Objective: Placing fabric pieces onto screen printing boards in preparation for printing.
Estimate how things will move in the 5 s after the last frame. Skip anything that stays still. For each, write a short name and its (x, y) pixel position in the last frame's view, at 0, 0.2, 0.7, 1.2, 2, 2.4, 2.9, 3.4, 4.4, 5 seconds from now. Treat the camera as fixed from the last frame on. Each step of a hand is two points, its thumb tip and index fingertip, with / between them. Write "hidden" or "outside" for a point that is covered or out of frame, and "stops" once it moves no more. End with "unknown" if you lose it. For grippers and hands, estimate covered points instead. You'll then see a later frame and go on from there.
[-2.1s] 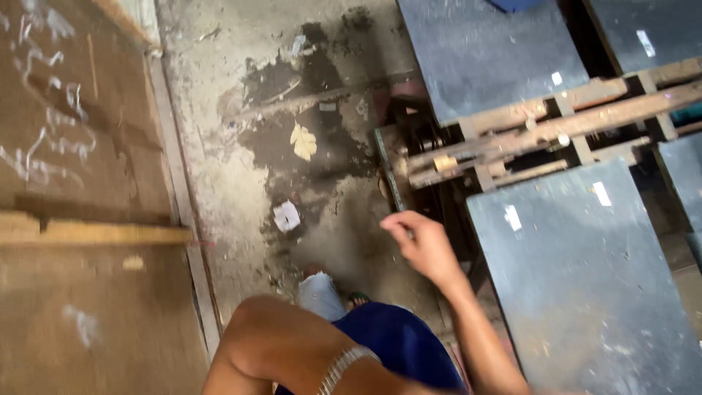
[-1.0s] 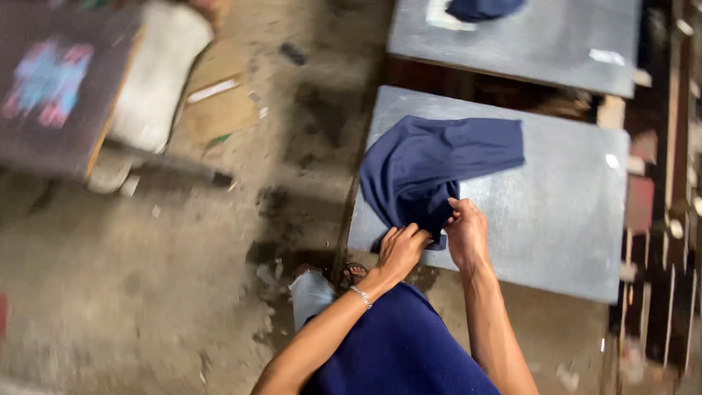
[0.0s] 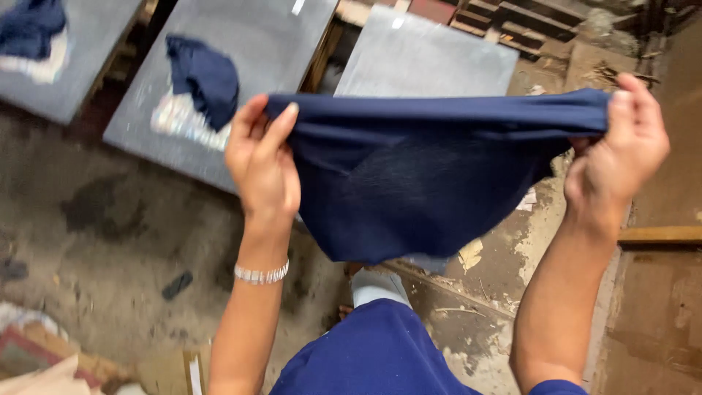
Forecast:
navy blue fabric piece: (422, 170) (449, 78) (446, 37) (410, 109) (378, 174) (384, 175) (389, 175) (391, 187) (362, 166) (362, 166)
navy blue fabric piece: (205, 77) (205, 77) (205, 77) (205, 77) (205, 77) (205, 77) (205, 77) (205, 77) (183, 97) (165, 146)
left hand: (294, 113)/(268, 99) outside (342, 67)/(331, 62) (319, 158)/(323, 141) (282, 204)/(277, 194) (284, 218)/(278, 209) (336, 94)/(329, 99) (334, 85)/(328, 89) (117, 132)/(103, 132) (130, 99)/(147, 106)
right hand: (614, 94)/(615, 80) (634, 29)/(637, 13) (553, 125)/(567, 115) (463, 201)/(466, 202) (461, 271)/(461, 277) (453, 281)/(452, 286) (485, 150)/(485, 156) (504, 152)/(504, 158) (126, 99)/(132, 107) (117, 186)/(140, 190)

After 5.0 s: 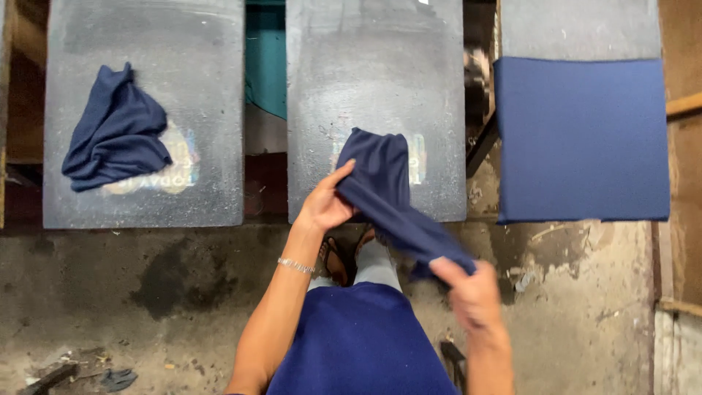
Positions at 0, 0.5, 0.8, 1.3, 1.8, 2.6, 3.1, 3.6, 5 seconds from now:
navy blue fabric piece: (389, 195) (433, 108) outside (384, 16) (442, 105) (448, 16) (394, 9) (375, 91) (377, 148)
left hand: (353, 162)/(360, 161) (309, 46)/(286, 35) outside (304, 66)/(279, 40) (484, 231)/(489, 203) outside (304, 36)/(283, 9) (295, 168)/(281, 153) (287, 79)/(280, 88)
right hand: (437, 259)/(440, 252) (585, 57)/(580, 58) outside (503, 67)/(501, 64) (413, 133)/(403, 138) outside (493, 66)/(494, 56) (477, 169)/(465, 172) (461, 80)/(460, 93)

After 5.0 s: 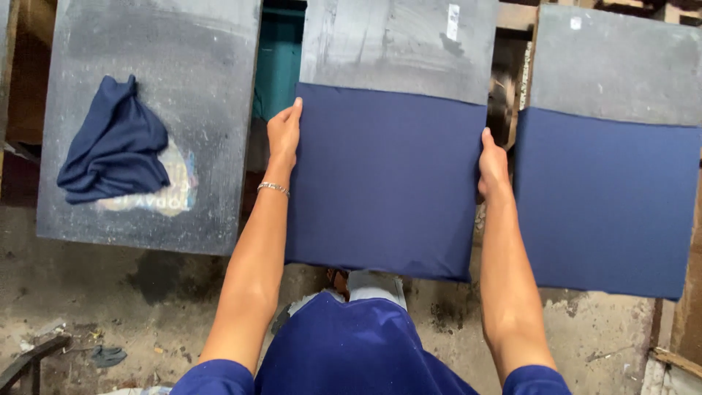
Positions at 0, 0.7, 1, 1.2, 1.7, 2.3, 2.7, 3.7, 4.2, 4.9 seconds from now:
navy blue fabric piece: (114, 146) (114, 146) (114, 146) (114, 146) (141, 149) (119, 191) (70, 213) (59, 75) (176, 102) outside
left hand: (300, 106)/(292, 111) (289, 87)/(282, 80) (367, 214)/(361, 179) (320, 267)/(328, 235) (92, 171)/(88, 174) (55, 233)/(53, 234) outside/(17, 210) outside/(1, 283) (101, 56)/(133, 65) outside
right hand: (484, 129)/(481, 139) (503, 109)/(516, 106) (413, 215)/(446, 202) (392, 266)/(428, 265) (85, 216)/(92, 230) (121, 223)/(130, 215) (117, 257)/(126, 252) (31, 95)/outside (177, 133)/(195, 136) (209, 8)/(217, 2)

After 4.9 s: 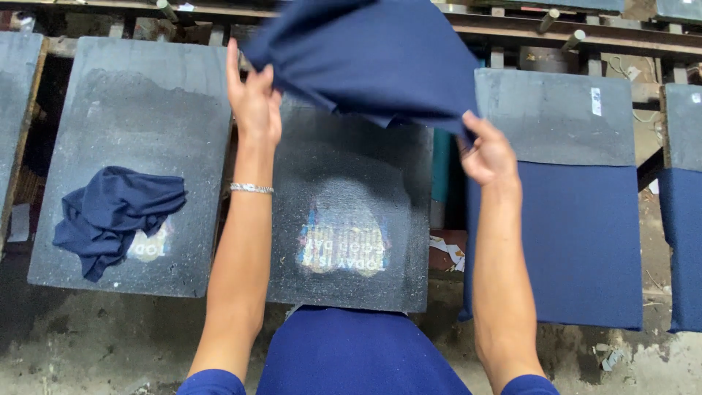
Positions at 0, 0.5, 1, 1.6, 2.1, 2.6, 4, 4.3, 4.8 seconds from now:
navy blue fabric piece: (367, 64) (360, 129) (350, 196) (352, 232) (360, 225) (351, 222) (345, 226) stops
navy blue fabric piece: (115, 216) (115, 216) (115, 216) (115, 216) (115, 216) (115, 216) (137, 208) (151, 209) (126, 233)
left hand: (270, 67)/(236, 40) (281, 182)/(272, 166) (253, 267)/(242, 250) (258, 316)/(250, 301) (338, 207)/(326, 194) (260, 155)/(253, 152) (77, 235)/(62, 231) (58, 248)/(53, 251) (5, 294)/(2, 290)
right hand: (466, 114)/(465, 108) (433, 200)/(438, 196) (442, 275)/(442, 270) (438, 322)/(439, 316) (436, 194)/(443, 195) (442, 151)/(444, 151) (327, 207)/(323, 208) (76, 250)/(102, 247) (55, 274)/(58, 265)

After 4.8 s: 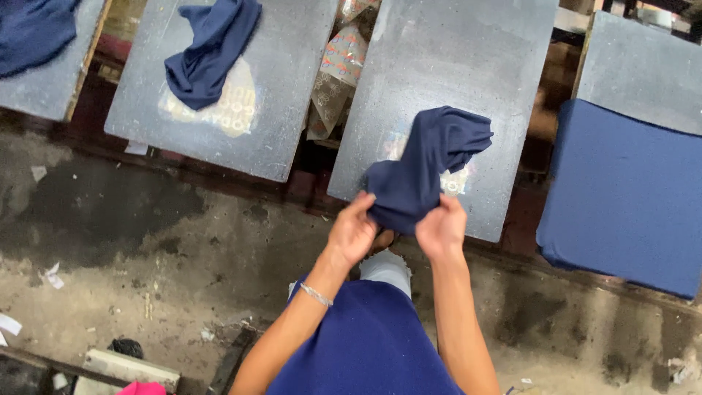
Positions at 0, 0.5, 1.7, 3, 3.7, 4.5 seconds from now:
navy blue fabric piece: (426, 165) (464, 208) (529, 124) (440, 120) (432, 146) (425, 158)
left hand: (375, 200)/(369, 195) (419, 158)/(432, 158) (452, 49)/(452, 55) (349, 167)/(338, 151) (338, 210)/(329, 195) (367, 46)/(360, 50)
right hand: (438, 189)/(427, 181) (508, 280)/(508, 270) (639, 89)/(637, 80) (521, 214)/(519, 217) (508, 251)/(503, 254) (541, 91)/(540, 96)

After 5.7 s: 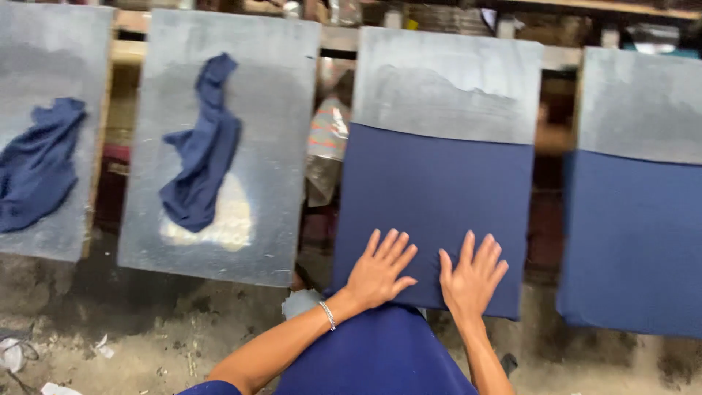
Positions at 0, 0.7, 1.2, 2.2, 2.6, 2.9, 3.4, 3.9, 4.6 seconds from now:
navy blue fabric piece: (202, 148) (199, 146) (168, 197) (144, 246) (132, 231) (151, 128) (176, 43) (224, 120) (216, 189)
left hand: (416, 278)/(415, 244) (126, 179)/(135, 184) (59, 256)/(86, 245) (57, 363)/(77, 346) outside outside (21, 62)/(11, 37) (115, 185)/(110, 167) (76, 284)/(74, 260)
right hand: (444, 248)/(472, 231) (291, 259)/(299, 269) (158, 219)/(166, 210) (144, 269)/(131, 271) (153, 218)/(152, 212) (193, 43)/(209, 64) (242, 64)/(256, 66) (283, 214)/(297, 217) (281, 293)/(308, 294)

